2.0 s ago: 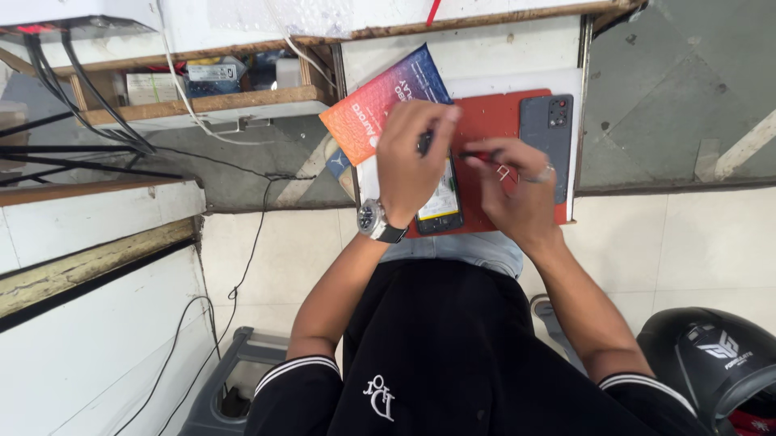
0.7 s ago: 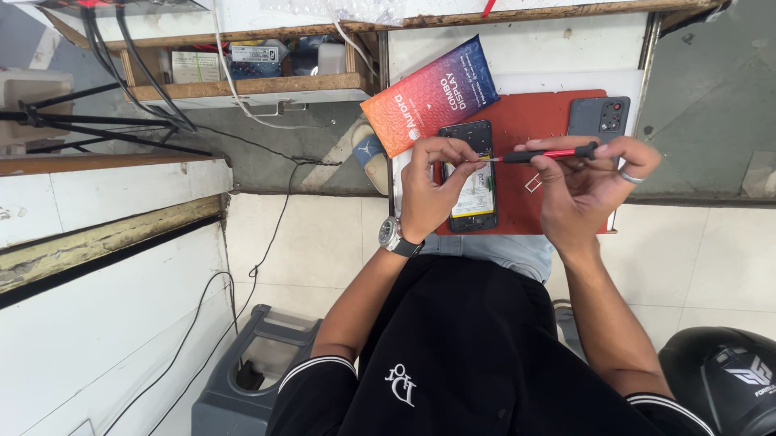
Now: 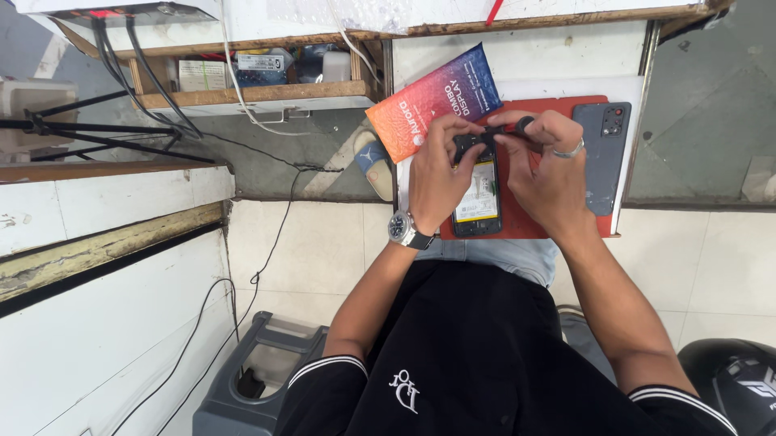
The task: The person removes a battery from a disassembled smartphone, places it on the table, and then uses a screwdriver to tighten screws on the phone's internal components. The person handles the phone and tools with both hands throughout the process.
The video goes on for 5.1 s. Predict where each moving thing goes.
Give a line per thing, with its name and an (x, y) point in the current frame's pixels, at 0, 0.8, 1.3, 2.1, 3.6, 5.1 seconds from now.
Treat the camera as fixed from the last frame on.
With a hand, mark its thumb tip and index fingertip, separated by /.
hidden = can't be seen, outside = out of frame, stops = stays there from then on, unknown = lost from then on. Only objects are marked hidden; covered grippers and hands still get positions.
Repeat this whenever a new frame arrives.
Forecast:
red and black precision screwdriver: (514, 127) (508, 121) (513, 120) (554, 139) (511, 121) (483, 152)
left hand: (480, 144)/(461, 117) (478, 145)/(459, 120) (478, 146)/(459, 120) (483, 142)/(474, 114) (476, 140)/(453, 111) (458, 165)/(449, 160)
right hand: (505, 130)/(535, 120) (488, 126)/(512, 120) (489, 122)/(529, 109) (532, 132)/(593, 135) (503, 127)/(529, 117) (473, 148)/(493, 140)

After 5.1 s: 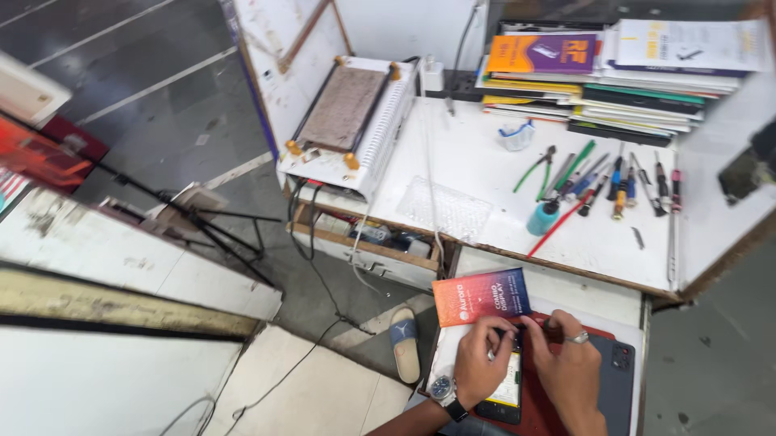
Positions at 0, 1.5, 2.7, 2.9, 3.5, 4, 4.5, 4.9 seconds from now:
red and black precision screwdriver: (533, 328) (656, 369) (585, 331) (580, 331) (546, 307) (533, 305) (524, 306) (524, 304)
left hand: (511, 333)/(505, 327) (592, 329)/(593, 323) (528, 323)/(519, 306) (525, 323)/(520, 307) (517, 318)/(509, 291) (518, 319)/(506, 291) (503, 311)/(495, 298) (510, 314)/(504, 303)
right hand: (527, 323)/(544, 322) (642, 356)/(688, 383) (573, 330)/(614, 342) (566, 328)/(608, 336) (540, 312)/(560, 308) (533, 308)/(539, 299) (521, 307)/(527, 297) (524, 305)/(537, 302)

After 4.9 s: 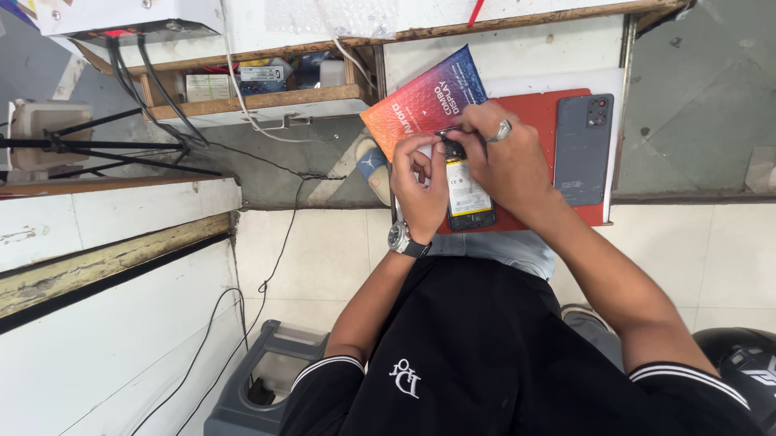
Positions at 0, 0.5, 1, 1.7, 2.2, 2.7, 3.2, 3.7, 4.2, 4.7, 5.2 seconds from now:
red and black precision screwdriver: (453, 131) (469, 124) (679, 118) (562, 120) (512, 138) (509, 137) (496, 133) (485, 131) (482, 133) (482, 135) (498, 129)
left hand: (444, 145)/(433, 136) (512, 182)/(506, 163) (535, 150)/(546, 143) (454, 146)/(446, 145) (454, 150)/(431, 147) (455, 151)/(432, 149) (452, 149)/(428, 149) (459, 144)/(432, 139) (462, 150)/(441, 142) (461, 150)/(439, 139) (462, 151)/(438, 132)
right hand: (454, 131)/(468, 122) (463, 130)/(475, 118) (673, 108)/(733, 129) (546, 123)/(596, 121) (500, 138)/(550, 128) (493, 136)/(541, 129) (481, 142)/(520, 122) (477, 140)/(505, 126) (474, 141)/(503, 131) (470, 142)/(503, 134) (483, 133)/(520, 127)

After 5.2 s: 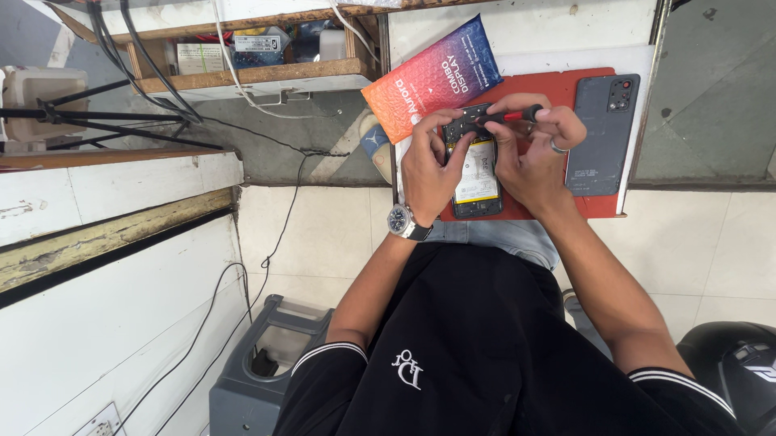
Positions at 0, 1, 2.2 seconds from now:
red and black precision screwdriver: (509, 116) (477, 116) hidden
left hand: (469, 139)/(444, 118) (465, 140)/(444, 116) (500, 174)/(497, 151)
right hand: (492, 120)/(533, 116) (463, 126)/(487, 113) (481, 120)/(481, 108)

